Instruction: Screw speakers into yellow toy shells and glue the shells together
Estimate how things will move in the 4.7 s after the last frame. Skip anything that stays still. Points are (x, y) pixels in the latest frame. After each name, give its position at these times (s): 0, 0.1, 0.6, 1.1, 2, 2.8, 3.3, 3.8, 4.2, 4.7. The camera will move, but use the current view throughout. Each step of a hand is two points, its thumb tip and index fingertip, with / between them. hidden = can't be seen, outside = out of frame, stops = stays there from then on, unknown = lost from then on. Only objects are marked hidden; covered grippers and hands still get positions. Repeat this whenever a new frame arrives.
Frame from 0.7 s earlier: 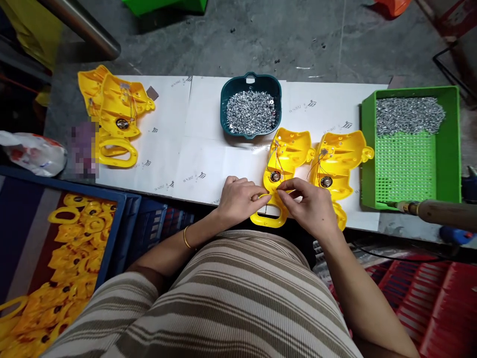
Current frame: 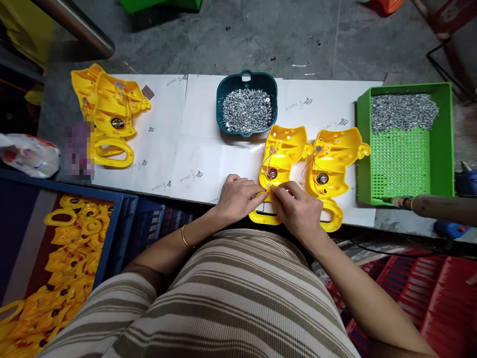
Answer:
yellow toy shell with handle: (275, 174) (275, 175) (277, 176) (274, 178) (282, 172) (277, 175) (278, 177) (277, 181) (279, 186) (275, 186)
gray electric screwdriver: (443, 208) (443, 208) (443, 208) (443, 208) (443, 208) (443, 208) (443, 208) outside outside outside
left hand: (266, 191)/(260, 198) (266, 192)/(260, 199) (265, 193)/(259, 198) (258, 173)/(252, 164) (293, 153)/(296, 137) (288, 154)/(288, 152) (286, 156)/(286, 158) (287, 161)/(284, 164) (287, 165)/(285, 167) (283, 166)/(281, 166)
right hand: (275, 192)/(273, 189) (277, 200)/(271, 189) (284, 207)/(269, 190) (301, 206)/(295, 190) (299, 151)/(296, 126) (343, 188)/(347, 166) unknown

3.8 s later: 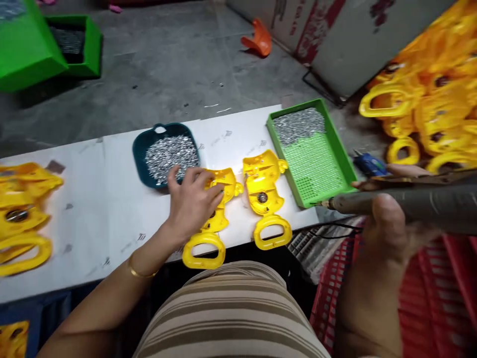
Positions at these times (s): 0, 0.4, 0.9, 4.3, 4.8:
yellow toy shell with handle: (214, 214) (215, 217) (214, 218) (204, 210) (204, 210)
gray electric screwdriver: (414, 203) outside (466, 211) hidden (396, 194)
left hand: (222, 188)/(222, 190) (223, 192)/(224, 193) (221, 193)/(222, 192) (247, 174)/(245, 175) (267, 179)/(274, 177)
right hand: (382, 200)/(410, 168) (405, 178)/(408, 170) (401, 189)/(398, 179) unknown

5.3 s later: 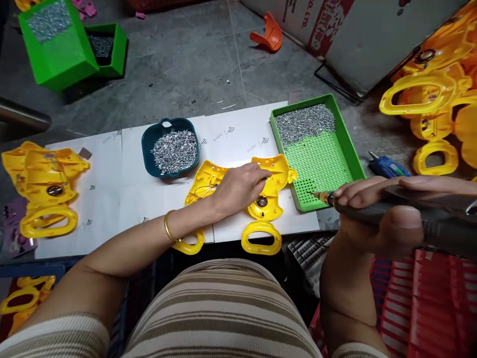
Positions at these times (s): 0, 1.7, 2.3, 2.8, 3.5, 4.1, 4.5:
gray electric screwdriver: (414, 215) (372, 186) (405, 210) (415, 220) (464, 234) (448, 212) (426, 205)
left hand: (263, 178)/(270, 175) (266, 178)/(276, 176) (266, 172)/(267, 174) (266, 178)/(275, 178) (271, 184)/(271, 184) stops
right hand: (393, 210)/(358, 211) (344, 181)/(315, 183) (465, 217)/(405, 203) (450, 237)/(373, 218) (444, 223)/(427, 193) (398, 193)/(397, 177) (392, 187)/(391, 173)

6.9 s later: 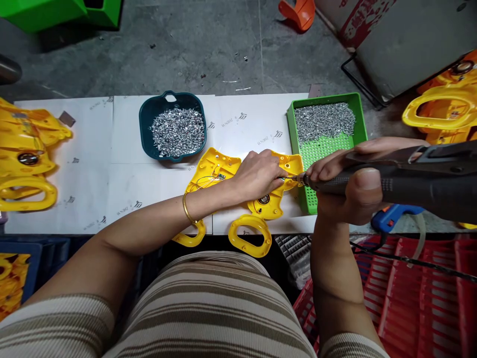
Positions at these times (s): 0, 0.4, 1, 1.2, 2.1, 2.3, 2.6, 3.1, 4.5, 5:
gray electric screwdriver: (399, 181) (412, 193) (422, 195) (428, 199) (413, 215) (421, 212) (417, 206) (414, 207) (398, 185) (397, 183)
left hand: (282, 178)/(280, 180) (281, 178)/(282, 179) (283, 181)/(283, 176) (287, 183)/(289, 169) (288, 189)/(285, 182) (281, 183)/(285, 170) (284, 179)/(287, 172) (278, 174)/(279, 175) (277, 172)/(276, 176) (283, 176)/(278, 174)
right hand: (368, 170)/(372, 155) (453, 195)/(367, 181) (461, 189)/(428, 165) outside/(444, 167) (458, 218)/(418, 194) unknown

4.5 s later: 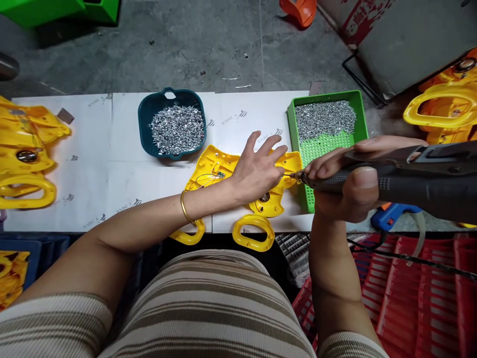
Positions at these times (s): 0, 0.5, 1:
gray electric screwdriver: (399, 182) (398, 180) (398, 158)
right hand: (353, 172)/(354, 153) (350, 167)/(361, 148) (306, 162)/(322, 150)

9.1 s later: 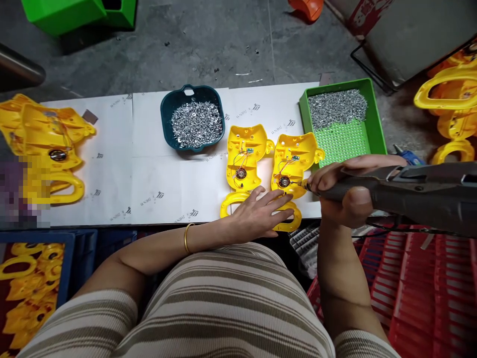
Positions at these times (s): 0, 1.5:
left hand: (276, 232)/(291, 211) (216, 120)/(217, 124)

